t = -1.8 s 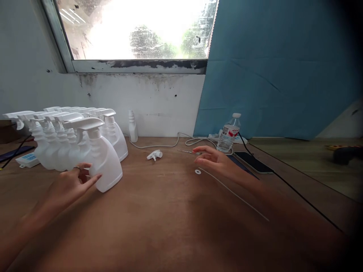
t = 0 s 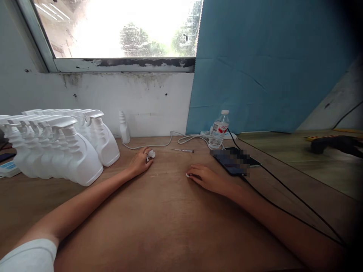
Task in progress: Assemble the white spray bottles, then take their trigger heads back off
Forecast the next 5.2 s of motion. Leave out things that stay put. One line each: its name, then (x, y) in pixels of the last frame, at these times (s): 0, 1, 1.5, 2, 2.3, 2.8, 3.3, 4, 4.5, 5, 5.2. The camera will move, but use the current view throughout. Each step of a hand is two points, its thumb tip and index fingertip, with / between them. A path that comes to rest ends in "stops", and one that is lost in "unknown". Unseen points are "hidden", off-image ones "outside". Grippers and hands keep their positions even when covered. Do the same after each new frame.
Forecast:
white trigger head: (150, 155) (172, 193) (168, 193) (170, 195) (170, 196) (171, 195) stops
small white gasket ring: (188, 175) (170, 188) hidden hidden hidden hidden hidden hidden hidden hidden hidden
thin white dip tube: (222, 188) (222, 188) (222, 188) (222, 188) (222, 188) (222, 188) (222, 188) (216, 184) (203, 152) (203, 154) (202, 150)
left hand: (152, 160)/(153, 151) (169, 188)/(173, 188) (171, 198)/(171, 185) (174, 199)/(176, 194) (174, 199)/(174, 195) (174, 198)/(174, 194) (174, 199)/(170, 195) (174, 198)/(172, 194) (174, 198)/(171, 189) stops
right hand: (190, 176)/(187, 178) (181, 191)/(174, 190) (181, 195)/(174, 193) (179, 195)/(176, 194) (180, 193)/(176, 196) (179, 193)/(170, 187) (184, 189)/(173, 186) (218, 188)/(222, 188) (193, 166)/(190, 163) (187, 175)/(185, 176) (185, 175)/(182, 176)

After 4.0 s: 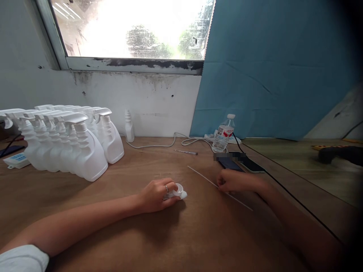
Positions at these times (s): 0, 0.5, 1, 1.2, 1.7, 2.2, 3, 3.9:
white spray bottle body: (129, 127) (129, 127) (129, 127) (129, 127) (129, 127) (129, 127) (129, 127) (158, 133)
white trigger head: (178, 193) (177, 193) (177, 193) (177, 193) (177, 192) (177, 193) (187, 184) (239, 156)
thin white dip tube: (220, 187) (210, 154) (210, 156) (210, 152) (203, 154) (195, 156) (189, 154) (202, 134)
left hand: (178, 198)/(176, 194) (178, 198)/(175, 190) (177, 199)/(175, 188) (177, 199)/(174, 187) (178, 199)/(173, 187) (178, 200)/(174, 187) (161, 136)/(158, 134) (149, 140)/(150, 133)
right hand: (222, 191)/(226, 192) (199, 167)/(195, 165) (193, 176)/(190, 177) (190, 176)/(187, 177) (181, 182)/(183, 188) (180, 183)/(183, 190) (199, 178)/(183, 175) (224, 158)/(238, 150)

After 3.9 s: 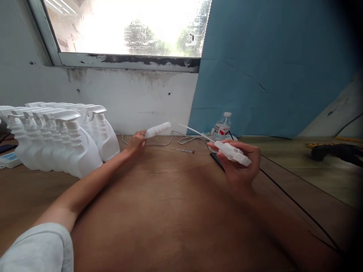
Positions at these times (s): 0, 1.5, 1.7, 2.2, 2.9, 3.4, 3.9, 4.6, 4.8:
white spray bottle body: (154, 131) (175, 162) (175, 163) (171, 163) (167, 163) stops
white trigger head: (233, 153) (179, 122) (179, 122) (179, 121) (177, 122) stops
left hand: (146, 139)/(146, 131) (162, 168)/(169, 157) (158, 131)/(165, 124) (173, 117)/(175, 117) (171, 117)/(172, 121) (172, 118)/(172, 122) (171, 119)/(171, 122) (171, 120)/(170, 124) (171, 120)/(169, 125)
right hand: (218, 156)/(232, 148) (179, 137)/(177, 132) (177, 136)/(176, 132) (179, 132)/(171, 131) (175, 133)/(170, 133) (174, 134)/(171, 131) (173, 133)/(170, 134) (175, 133)/(169, 134) (177, 134)/(169, 136)

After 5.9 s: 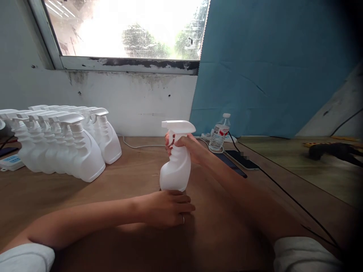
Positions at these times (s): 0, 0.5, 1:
white spray bottle body: (176, 169) (139, 157) (112, 148)
white trigger head: (179, 127) (129, 120) (105, 116)
left hand: (185, 220)/(183, 218) (163, 188)/(160, 182) (144, 167)/(141, 164)
right hand: (176, 146)/(169, 143) (129, 132)/(136, 135) (106, 127)/(111, 127)

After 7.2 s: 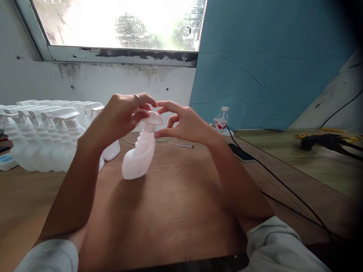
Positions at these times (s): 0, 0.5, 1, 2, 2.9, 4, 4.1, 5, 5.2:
white spray bottle body: (140, 156) (162, 120) (155, 127) (153, 121) (167, 120) stops
white trigger head: (150, 119) (204, 80) (216, 81) (312, 57) (233, 74) (160, 159) (159, 159) stops
thin white dip tube: hidden hidden hidden (237, 94) (248, 132) hidden hidden (223, 173) (223, 173)
small clear-handled screwdriver: (183, 146) (183, 146) (183, 146) (183, 146) (183, 146) (183, 146) (183, 146) (184, 158) (182, 158)
left hand: (149, 114)/(155, 108) (155, 125)/(150, 106) (152, 121)/(151, 112) (151, 124)/(148, 121) (171, 127)/(166, 125) (162, 149)/(162, 154) (162, 147)/(161, 154) (160, 146)/(158, 155) (160, 146)/(158, 154)
right hand: (155, 135)/(152, 108) (190, 88)/(194, 92) (193, 106)/(198, 99) (270, 85)/(303, 63) (237, 79)/(238, 88) (194, 148)/(191, 143) (194, 150)/(191, 143) (188, 159)/(185, 159) (190, 155)/(187, 158)

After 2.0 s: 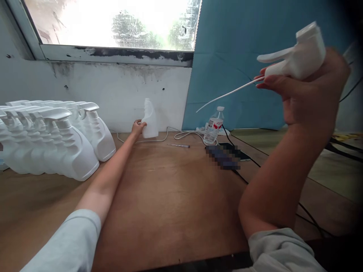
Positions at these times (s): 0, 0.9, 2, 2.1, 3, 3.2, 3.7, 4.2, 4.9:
white spray bottle body: (150, 122) (164, 120) (162, 123) stops
white trigger head: (301, 57) (227, 75) (156, 160) (155, 160) (154, 162) (153, 161) (154, 163) (157, 164) (156, 167)
thin white dip tube: (229, 94) (240, 131) hidden hidden (214, 173) stops
small clear-handled screwdriver: (179, 146) (179, 146) (179, 146) (179, 146) (180, 158) (177, 159) (174, 161) (169, 169) (174, 167)
left hand: (147, 124)/(144, 121) (167, 128)/(162, 125) (158, 149)/(158, 154) (157, 147)/(157, 155) (156, 147)/(154, 155) (155, 146)/(153, 155) (158, 148)/(155, 157) (159, 149)/(156, 157) (164, 153)/(158, 162)
right hand: (260, 85)/(292, 63) (229, 78)/(231, 88) (190, 148)/(187, 143) (190, 150)/(187, 143) (184, 159)/(181, 159) (185, 155)/(183, 158) (182, 161)/(179, 163) (173, 174)/(177, 182) (173, 166)/(174, 172)

